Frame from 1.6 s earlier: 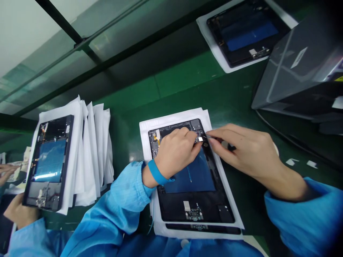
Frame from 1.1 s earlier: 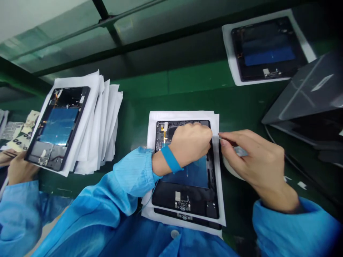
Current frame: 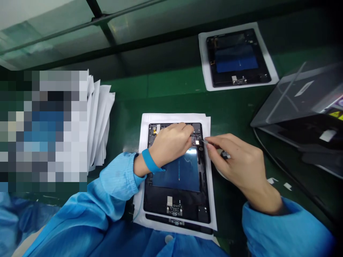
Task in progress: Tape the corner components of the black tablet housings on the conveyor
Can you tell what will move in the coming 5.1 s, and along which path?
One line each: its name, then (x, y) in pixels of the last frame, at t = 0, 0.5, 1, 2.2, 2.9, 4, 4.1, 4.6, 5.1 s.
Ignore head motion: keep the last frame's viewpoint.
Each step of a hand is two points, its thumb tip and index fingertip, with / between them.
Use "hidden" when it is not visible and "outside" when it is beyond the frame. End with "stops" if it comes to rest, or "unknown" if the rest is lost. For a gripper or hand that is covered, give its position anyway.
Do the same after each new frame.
small piece of white tape: (205, 141) (203, 143) (203, 144) (199, 147) (212, 138) (199, 150) (198, 151) (197, 154) (197, 157)
left hand: (189, 136)/(188, 136) (193, 152)/(188, 145) (191, 147)/(184, 144) (185, 136)/(182, 141) (186, 136)/(184, 140) (197, 143)/(194, 148) (197, 143)/(193, 149) (193, 143)/(189, 148) (191, 150)/(191, 147)
right hand: (208, 146)/(205, 143) (207, 146)/(203, 143) (206, 148)/(202, 145) (202, 150)/(200, 146) (211, 140)/(208, 136) (206, 147)/(199, 141) (204, 148)/(199, 141) (203, 155)/(198, 145) (203, 156)/(197, 148)

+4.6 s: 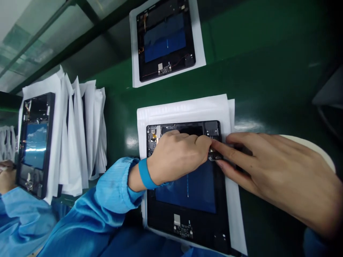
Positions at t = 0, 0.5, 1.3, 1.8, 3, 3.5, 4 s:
small piece of white tape: (212, 158) (210, 164) (184, 155) (180, 146) (181, 145) (179, 145) (178, 150)
left hand: (206, 144)/(200, 149) (203, 155)/(203, 148) (195, 160)/(202, 147) stops
right hand: (222, 161)/(213, 145) (222, 161)/(213, 148) (225, 148)/(223, 141) (217, 145)/(214, 139) (221, 146)/(214, 139) (218, 145)/(214, 140) (214, 146)/(212, 143)

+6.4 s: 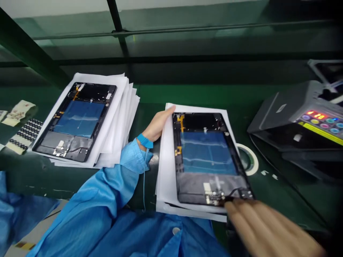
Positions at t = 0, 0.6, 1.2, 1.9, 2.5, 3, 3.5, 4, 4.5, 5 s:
black tablet housing on white sleeve: (209, 156) (193, 168) (198, 176) stops
small piece of white tape: hidden outside (290, 140) (176, 131) (174, 132) (174, 132) (210, 138) (215, 148) (227, 146) (232, 153)
left hand: (178, 104)/(182, 116) (176, 123)/(176, 127) (174, 128)/(176, 123) (177, 144)/(177, 139) (176, 142)/(176, 140) (176, 142)/(176, 140) (177, 141)/(179, 138) (210, 147)/(202, 146) (219, 145)/(207, 149) (213, 144)/(208, 147)
right hand: (245, 220)/(221, 203) (273, 178)/(273, 169) (280, 140)/(288, 148) (183, 136)/(181, 136) (182, 136)/(181, 135) (181, 136)/(180, 134) (215, 144)/(210, 141) (216, 151)/(214, 143) (223, 150)/(218, 141) (226, 153)/(221, 144)

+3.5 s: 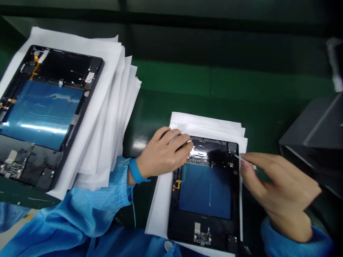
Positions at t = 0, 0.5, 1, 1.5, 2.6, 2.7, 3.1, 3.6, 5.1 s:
small piece of white tape: (241, 158) (243, 172) (264, 175) (270, 186) (266, 180) (264, 180) (259, 180) (255, 181) (246, 158)
left hand: (188, 153)/(191, 147) (231, 164)/(220, 160) (247, 164)/(227, 165) (236, 160)/(227, 162) (247, 166)/(238, 167) (246, 165)/(239, 167) (244, 164)/(232, 168) (240, 160)/(229, 162) (234, 161)/(226, 163)
right hand: (241, 161)/(237, 160) (238, 169)/(239, 159) (250, 171)/(246, 158) (255, 176)/(250, 163) (255, 175)/(246, 162) (254, 175)/(245, 162) (250, 176)/(242, 162) (247, 177)/(239, 164) (245, 161)/(246, 155)

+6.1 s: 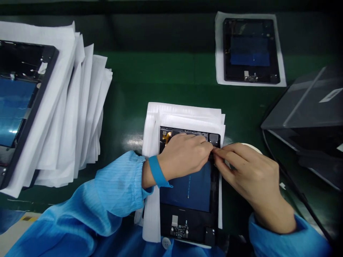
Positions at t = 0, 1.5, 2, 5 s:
small piece of white tape: (213, 148) (16, 66) stops
small piece of white tape: hidden (250, 194) (174, 133) outside
left hand: (209, 152)/(202, 154) (165, 153)/(163, 139) (164, 151)/(164, 140) outside
right hand: (215, 154)/(215, 153) (245, 187)/(249, 184) (172, 136)/(170, 132) unknown

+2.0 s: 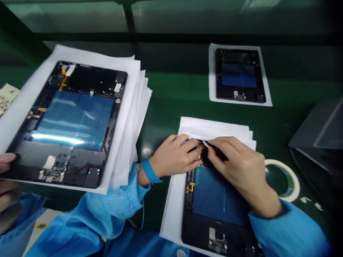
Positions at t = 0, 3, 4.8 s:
black tablet housing on white sleeve: (240, 75) (240, 75) (209, 177)
small piece of white tape: (206, 143) (60, 66) (60, 66)
left hand: (201, 160)/(198, 149) outside/(132, 255) (207, 233)/(206, 225)

